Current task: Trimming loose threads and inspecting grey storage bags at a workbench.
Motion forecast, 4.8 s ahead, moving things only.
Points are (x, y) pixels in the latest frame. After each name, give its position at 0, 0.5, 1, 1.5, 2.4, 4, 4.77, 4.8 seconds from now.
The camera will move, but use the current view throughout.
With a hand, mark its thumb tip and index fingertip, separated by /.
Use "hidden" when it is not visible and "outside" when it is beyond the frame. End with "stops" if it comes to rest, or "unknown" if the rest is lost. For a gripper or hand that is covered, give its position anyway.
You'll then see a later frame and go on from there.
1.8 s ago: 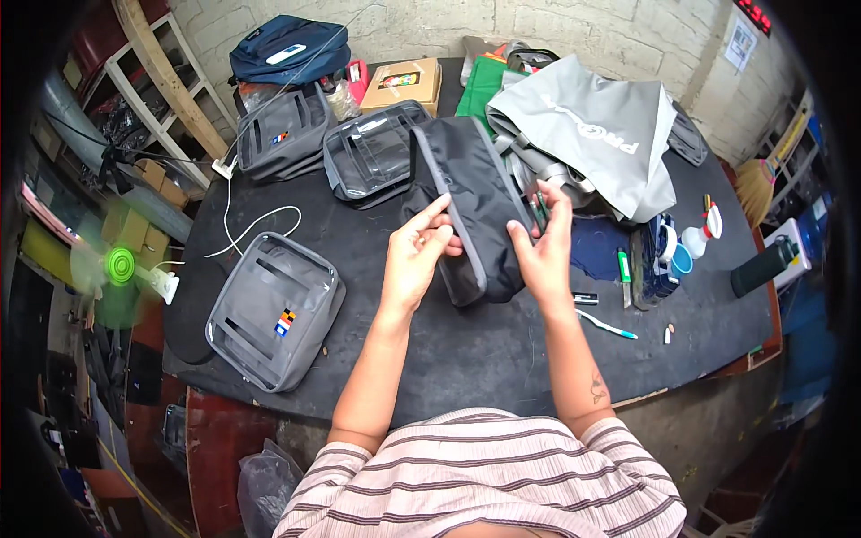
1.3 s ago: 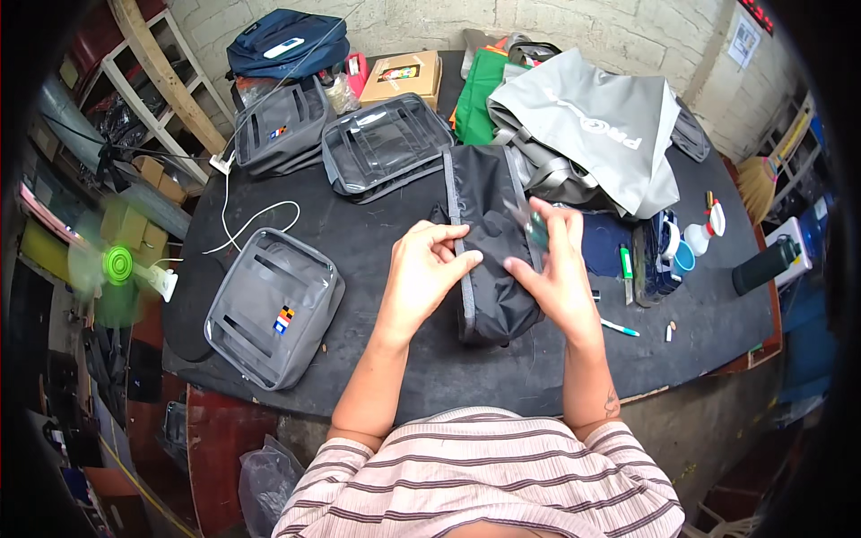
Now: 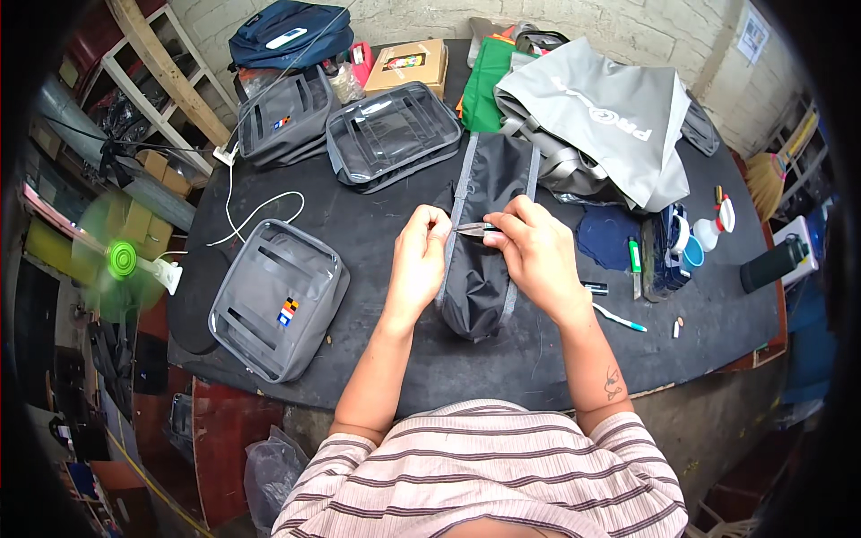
grey storage bag with clear panel and blue zipper: (487, 235) (481, 237) (481, 236) (482, 238) (489, 255) stops
green-handled thread snips: (479, 230) (475, 231) (473, 233) (522, 207) (489, 190) (485, 209) (534, 198) (536, 199)
left hand: (442, 220)/(444, 231) (444, 226)/(444, 227) (444, 233)/(440, 218) (474, 194)/(461, 180) (452, 192)/(457, 204) (452, 190)/(452, 199) (442, 198)/(422, 173) (457, 207)/(437, 178)
right hand: (488, 239)/(495, 222) (484, 236)/(490, 223) (486, 240)/(491, 222) (493, 224)/(528, 183) (495, 200)/(499, 183) (496, 215)/(493, 197) (504, 213)/(537, 173) (505, 216)/(541, 174)

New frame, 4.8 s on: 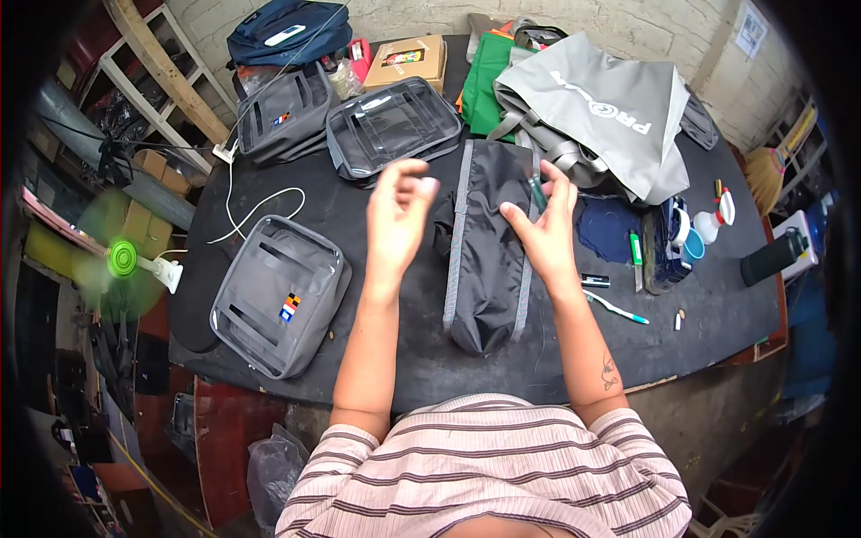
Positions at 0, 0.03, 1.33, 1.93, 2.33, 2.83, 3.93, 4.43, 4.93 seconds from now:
grey storage bag with clear panel and blue zipper: (490, 246) (491, 246) (497, 219) (497, 221) (465, 156) (470, 155) (466, 158) stops
green-handled thread snips: (535, 190) (539, 191) (573, 210) (581, 205) (528, 208) (534, 211) (514, 204) (508, 200) (506, 194)
left hand: (444, 191)/(423, 165) (459, 199)/(439, 171) (439, 170)/(452, 168) (469, 217)/(482, 175) (474, 193)/(467, 148) (479, 185)/(469, 136) (474, 182)/(462, 138) stops
right hand: (506, 206)/(539, 165) (507, 208)/(542, 167) (518, 214)/(555, 166) (515, 213)/(540, 156) (512, 224)/(516, 192) (504, 221)/(510, 198) (502, 214)/(504, 192) (495, 213)/(502, 186) (492, 206)/(495, 182)

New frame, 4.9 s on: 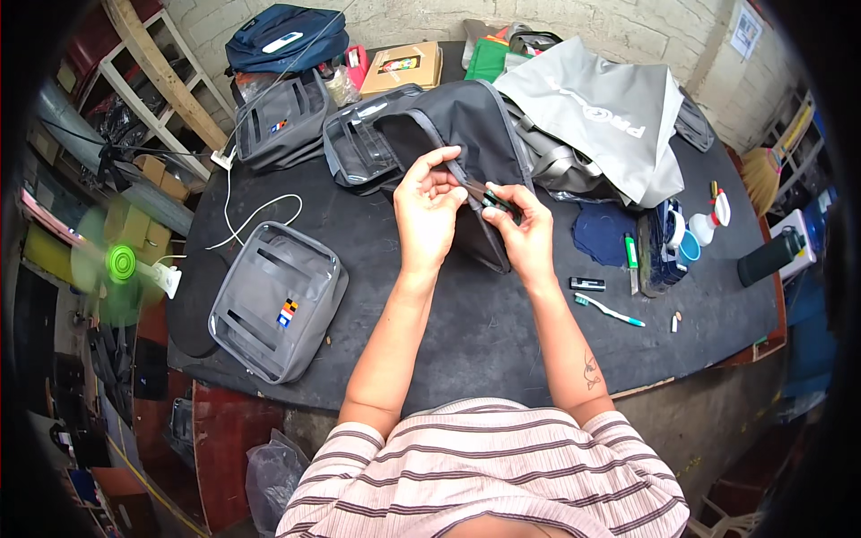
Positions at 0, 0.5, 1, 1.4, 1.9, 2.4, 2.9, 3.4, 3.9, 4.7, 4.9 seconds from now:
grey storage bag with clear panel and blue zipper: (457, 167) (462, 167) (483, 161) (479, 167) (481, 170) (472, 162) (466, 164) (472, 168) (472, 169) (470, 172) (469, 177)
green-handled thread snips: (492, 200) (568, 203) (598, 267) (578, 278) stops
black lighter: (587, 284) (587, 284) (588, 278) (588, 275) (571, 223) (531, 235) (516, 235) (507, 241) (515, 236) (512, 225) (523, 206)
left hand: (465, 192)/(456, 152) (464, 192)/(453, 151) (478, 190)/(474, 159) (465, 186)/(477, 163) (473, 194)/(489, 170) (477, 194)/(493, 175) (471, 197)/(480, 170) (476, 219)/(476, 175) (469, 214)/(473, 174) (466, 212)/(474, 180) (483, 211)/(472, 187)
right hand: (485, 212)/(488, 188) (550, 212)/(551, 197) (570, 277)/(576, 268) (587, 285)/(596, 270) (567, 230)/(561, 226) (514, 228)/(525, 227) (501, 228)/(514, 223) (498, 237)/(507, 228) (494, 232)/(509, 222) (490, 218)/(506, 211) (522, 209)/(524, 204)

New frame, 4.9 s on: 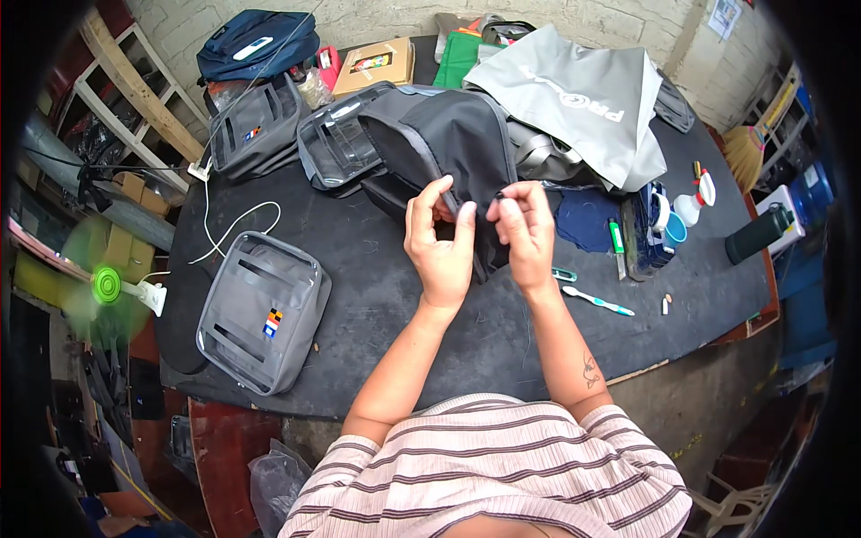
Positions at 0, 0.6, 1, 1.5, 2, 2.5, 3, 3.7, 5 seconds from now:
grey storage bag with clear panel and blue zipper: (444, 172) (426, 190) (481, 186) (472, 201) (470, 205) (457, 171) (450, 185) (418, 273) (429, 279)
black lighter: (500, 199) (515, 234) (541, 207) (527, 246) (528, 231) (504, 254) (506, 256) hidden (572, 256)
left hand: (460, 206)/(447, 182) (381, 158)/(385, 190) (461, 231)/(439, 242) (426, 202)/(435, 200) (455, 216)/(442, 191) (446, 212)/(422, 171) (437, 237)/(416, 211) (495, 328)/(511, 296) (416, 268)/(393, 228)
right hand: (500, 202)/(502, 196) (501, 239)/(499, 224) (500, 217)/(513, 194) (494, 257)/(506, 232) (510, 243)/(503, 221) (480, 277)/(483, 239) (495, 268)/(501, 241) (542, 230)/(541, 223) (504, 247)/(507, 231)

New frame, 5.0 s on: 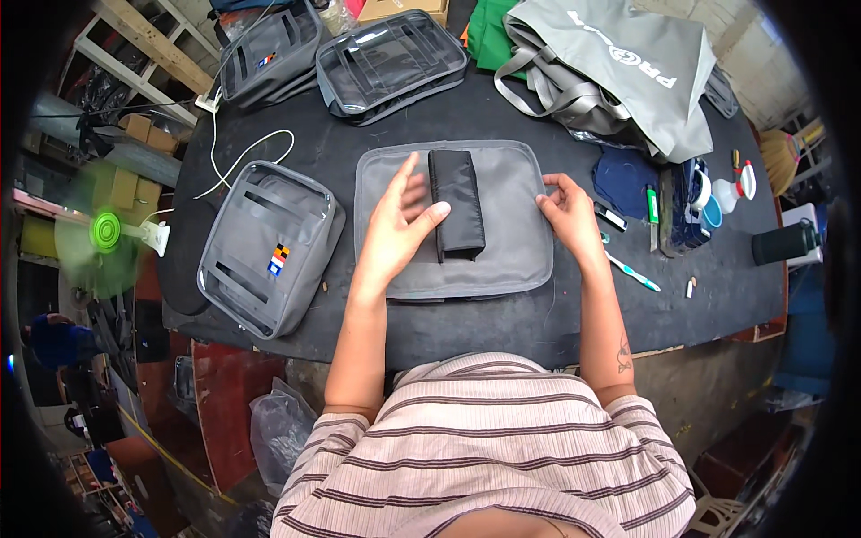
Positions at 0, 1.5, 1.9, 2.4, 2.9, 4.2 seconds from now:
grey storage bag with clear panel and blue zipper: (455, 221) (472, 169) (474, 153) stops
left hand: (446, 207)/(422, 160) (387, 203)/(384, 190) (398, 187)/(364, 143) (393, 185)/(367, 145) (337, 243)/(342, 219) (519, 263)/(518, 241)
right hand: (540, 197)/(544, 180) (555, 186)/(565, 172) (558, 165)/(560, 148) (512, 224)/(549, 200) (383, 346)/(362, 299) (643, 248)/(644, 239)

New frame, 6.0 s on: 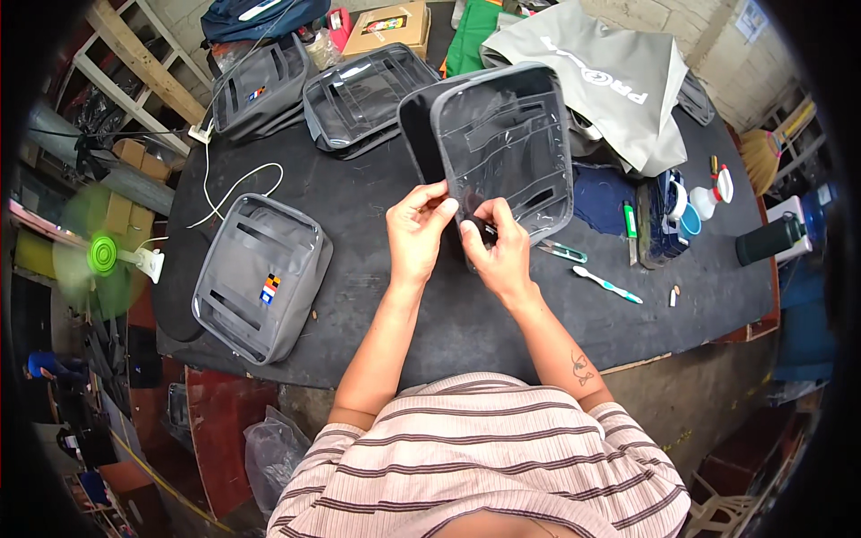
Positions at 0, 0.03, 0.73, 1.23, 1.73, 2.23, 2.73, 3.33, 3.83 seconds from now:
grey storage bag with clear panel and blue zipper: (495, 159) (499, 159) (527, 168) (529, 169) (526, 170) (526, 171) (452, 194) (439, 185) (442, 203)
black lighter: (484, 230) (485, 230) (473, 243) (477, 241) (477, 243) (496, 229) (592, 246) (606, 259) (606, 259)
left hand: (452, 201)/(451, 181) (454, 201)/(455, 181) (450, 213)/(435, 190) (449, 217)/(437, 191) (430, 209)/(439, 192) (468, 217)/(452, 197) (415, 197)/(392, 165) (494, 240)/(497, 213) (460, 192)/(465, 180)
right hand: (462, 226)/(482, 220) (465, 226)/(484, 219) (458, 241)/(474, 232) (464, 240)/(477, 232) (464, 244)/(477, 234) (488, 233)/(490, 230) (580, 236)/(593, 232) (507, 229)/(540, 176) (529, 190)/(552, 139)

